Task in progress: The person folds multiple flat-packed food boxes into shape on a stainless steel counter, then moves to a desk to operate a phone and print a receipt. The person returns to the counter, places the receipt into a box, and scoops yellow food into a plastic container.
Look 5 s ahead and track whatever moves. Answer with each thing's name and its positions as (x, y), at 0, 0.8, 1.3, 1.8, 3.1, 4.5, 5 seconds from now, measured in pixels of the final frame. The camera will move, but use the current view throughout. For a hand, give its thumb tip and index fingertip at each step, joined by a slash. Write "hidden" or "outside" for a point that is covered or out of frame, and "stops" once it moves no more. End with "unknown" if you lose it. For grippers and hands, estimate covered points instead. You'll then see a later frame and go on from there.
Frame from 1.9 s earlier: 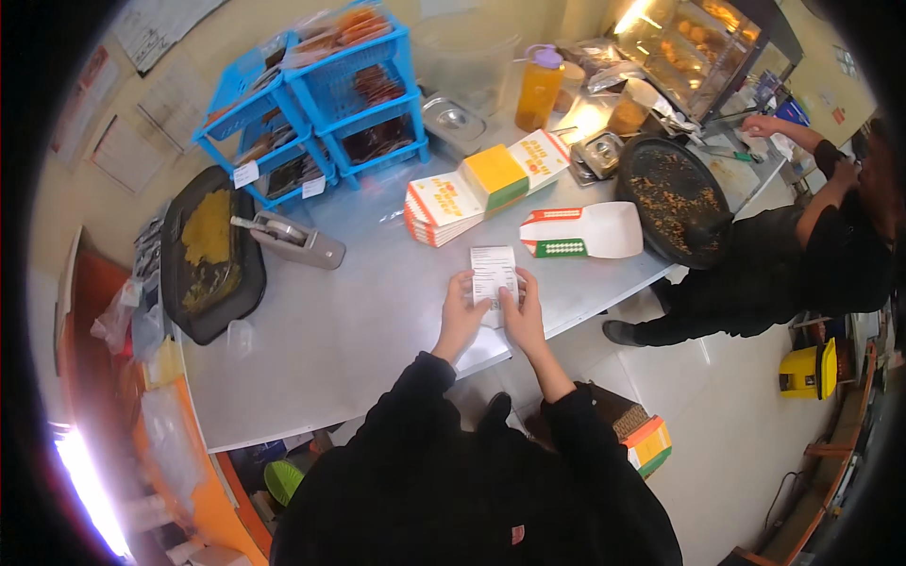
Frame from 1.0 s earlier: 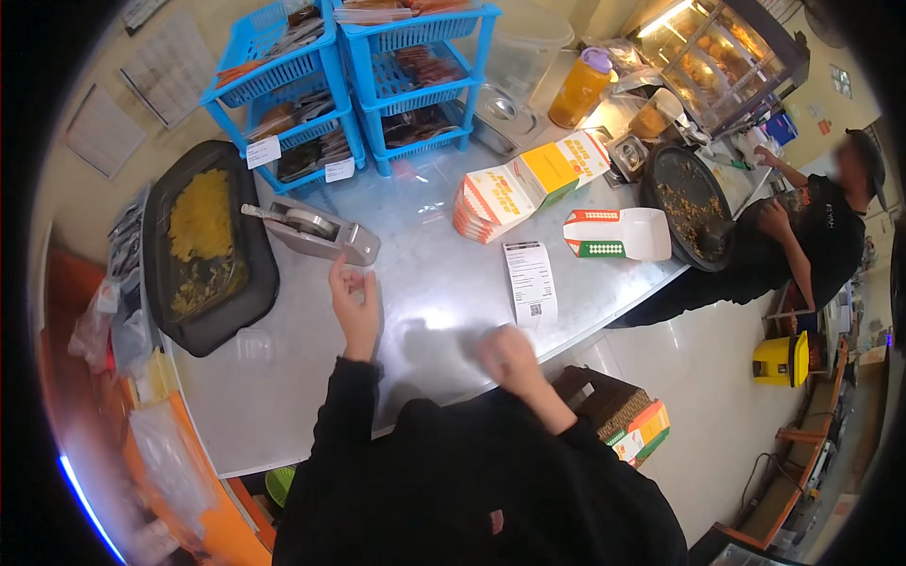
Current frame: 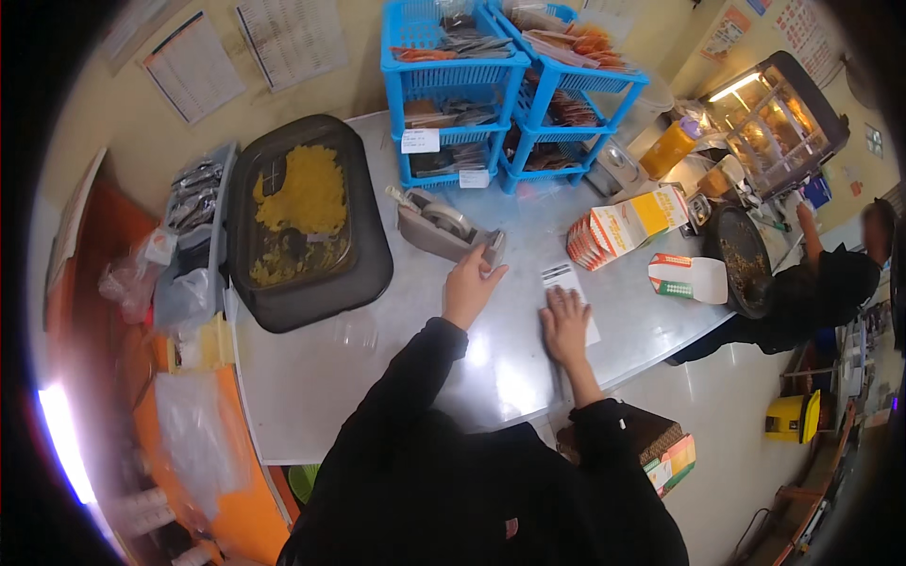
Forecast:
white paper receipt: (568, 300) (529, 292) stops
dark mesh food cover: (307, 221) (307, 221) (256, 180) (258, 123) stops
metal measuring scoop: hidden hidden (293, 241) (293, 241) (281, 264) (307, 237) (361, 281)
left hand: (501, 269)/(485, 247) (242, 307)/(235, 312) (177, 270)/(182, 251) (226, 286)/(214, 283) (275, 292)/(253, 285) (353, 365)/(315, 315) (375, 365)/(366, 310)
right hand: (545, 311)/(551, 290) (404, 280)/(397, 289) (369, 172)/(357, 182) (303, 214)/(316, 208) (280, 263)/(285, 263) (314, 229)/(319, 238) (372, 271)/(375, 281)

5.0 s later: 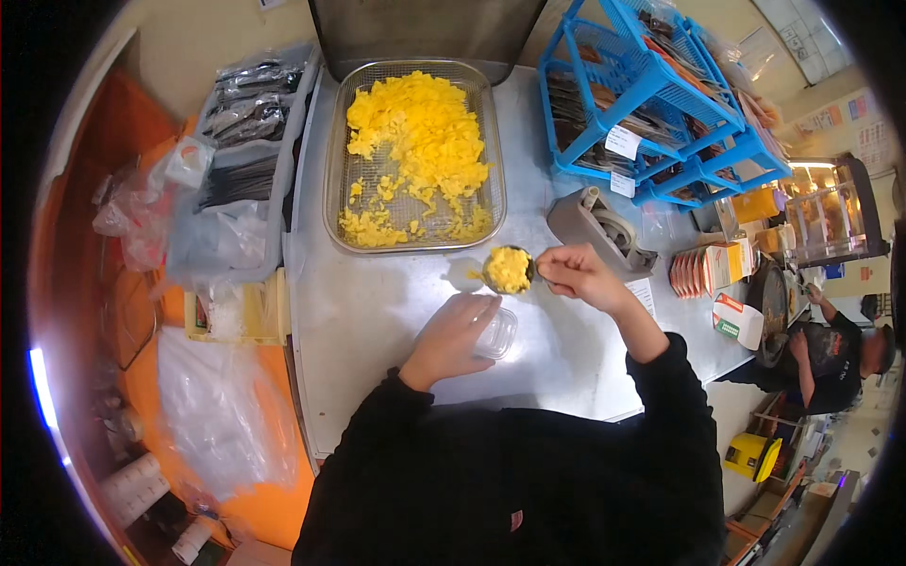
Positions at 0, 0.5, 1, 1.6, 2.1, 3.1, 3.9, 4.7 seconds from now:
metal measuring scoop: (511, 269) (491, 220) (495, 266) (503, 307) (481, 315) (489, 294) (425, 187) (425, 187)
small clear plastic container: (493, 333) (493, 330) (480, 326) (478, 328) (462, 316) (466, 316) (461, 307) (463, 305)
clear plastic lid: hidden hidden hidden (468, 384) (468, 384) (468, 384) (438, 364) (463, 303)
left hand: (488, 358)/(499, 299) (494, 353)/(499, 303) (490, 370)/(455, 299) (484, 347)/(446, 282) (475, 334)/(424, 279) (474, 342)/(425, 282) (453, 380)/(421, 340) (462, 329)/(463, 272)
right hand: (540, 266)/(536, 276) (520, 226)/(520, 243) (525, 272)/(522, 278) (522, 337)/(524, 329) (518, 338)/(513, 331) (513, 318)/(520, 314) (497, 284)/(501, 276) (495, 288)/(495, 272)

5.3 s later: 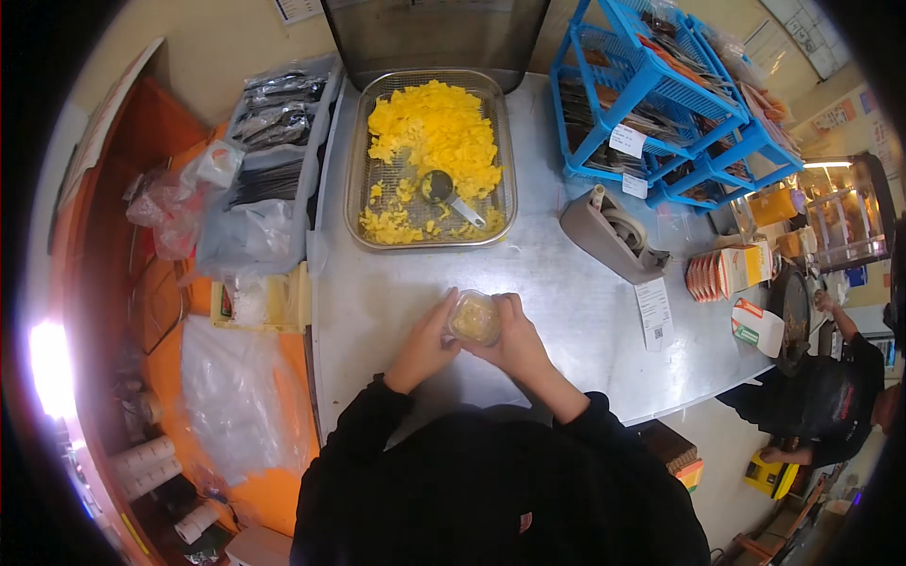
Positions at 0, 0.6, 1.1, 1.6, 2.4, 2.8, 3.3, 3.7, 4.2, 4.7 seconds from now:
dark mesh food cover: (435, 37) (435, 37) outside (430, 186) stops
small clear plastic container: (474, 320) (480, 323) (580, 329) (583, 323) (595, 335) stops
clear plastic lid: (474, 317) hidden hidden (586, 321) (594, 333) stops
printed cardboard food box: (757, 327) (757, 327) (757, 327) (757, 327) (757, 327) (757, 327) (757, 327) (757, 327) (757, 327) (714, 353)
clear plastic bag: hidden hidden hidden hidden (232, 400) (240, 400) (317, 430) (416, 411) (493, 441) (629, 374)
left hand: (462, 342)/(455, 288) (396, 68)/(380, 17) outside (388, 307)/(387, 303) (269, 397)/(261, 389) (237, 397)/(216, 397) (356, 447)/(346, 428) (401, 383)/(389, 348) (396, 442)/(406, 400) (640, 395)/(635, 378)
right hand: (469, 348)/(493, 298) (459, 341)/(459, 302) (559, 342)/(576, 308) (567, 342)/(587, 317) (427, 428)/(441, 423) (430, 425)/(439, 423) (387, 401)/(390, 344) (454, 464)/(441, 461) (612, 428)/(610, 415) (731, 341)/(735, 324)

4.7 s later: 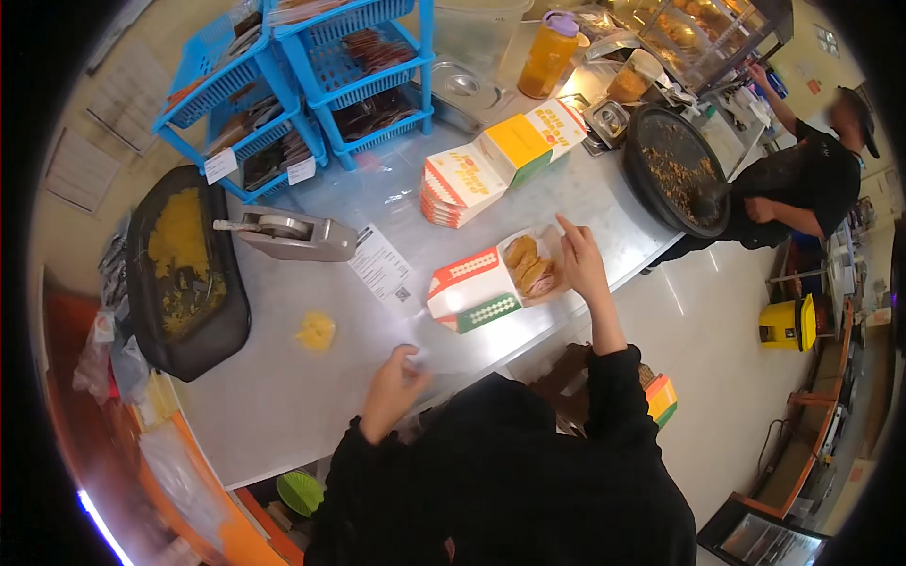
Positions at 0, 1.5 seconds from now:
printed cardboard food box: (498, 280) (462, 344)
clear plastic bag: (389, 354) (395, 373)
left hand: (425, 370)/(414, 352) (451, 392)/(448, 363)
right hand: (565, 243)/(559, 218) (497, 327)/(487, 314)

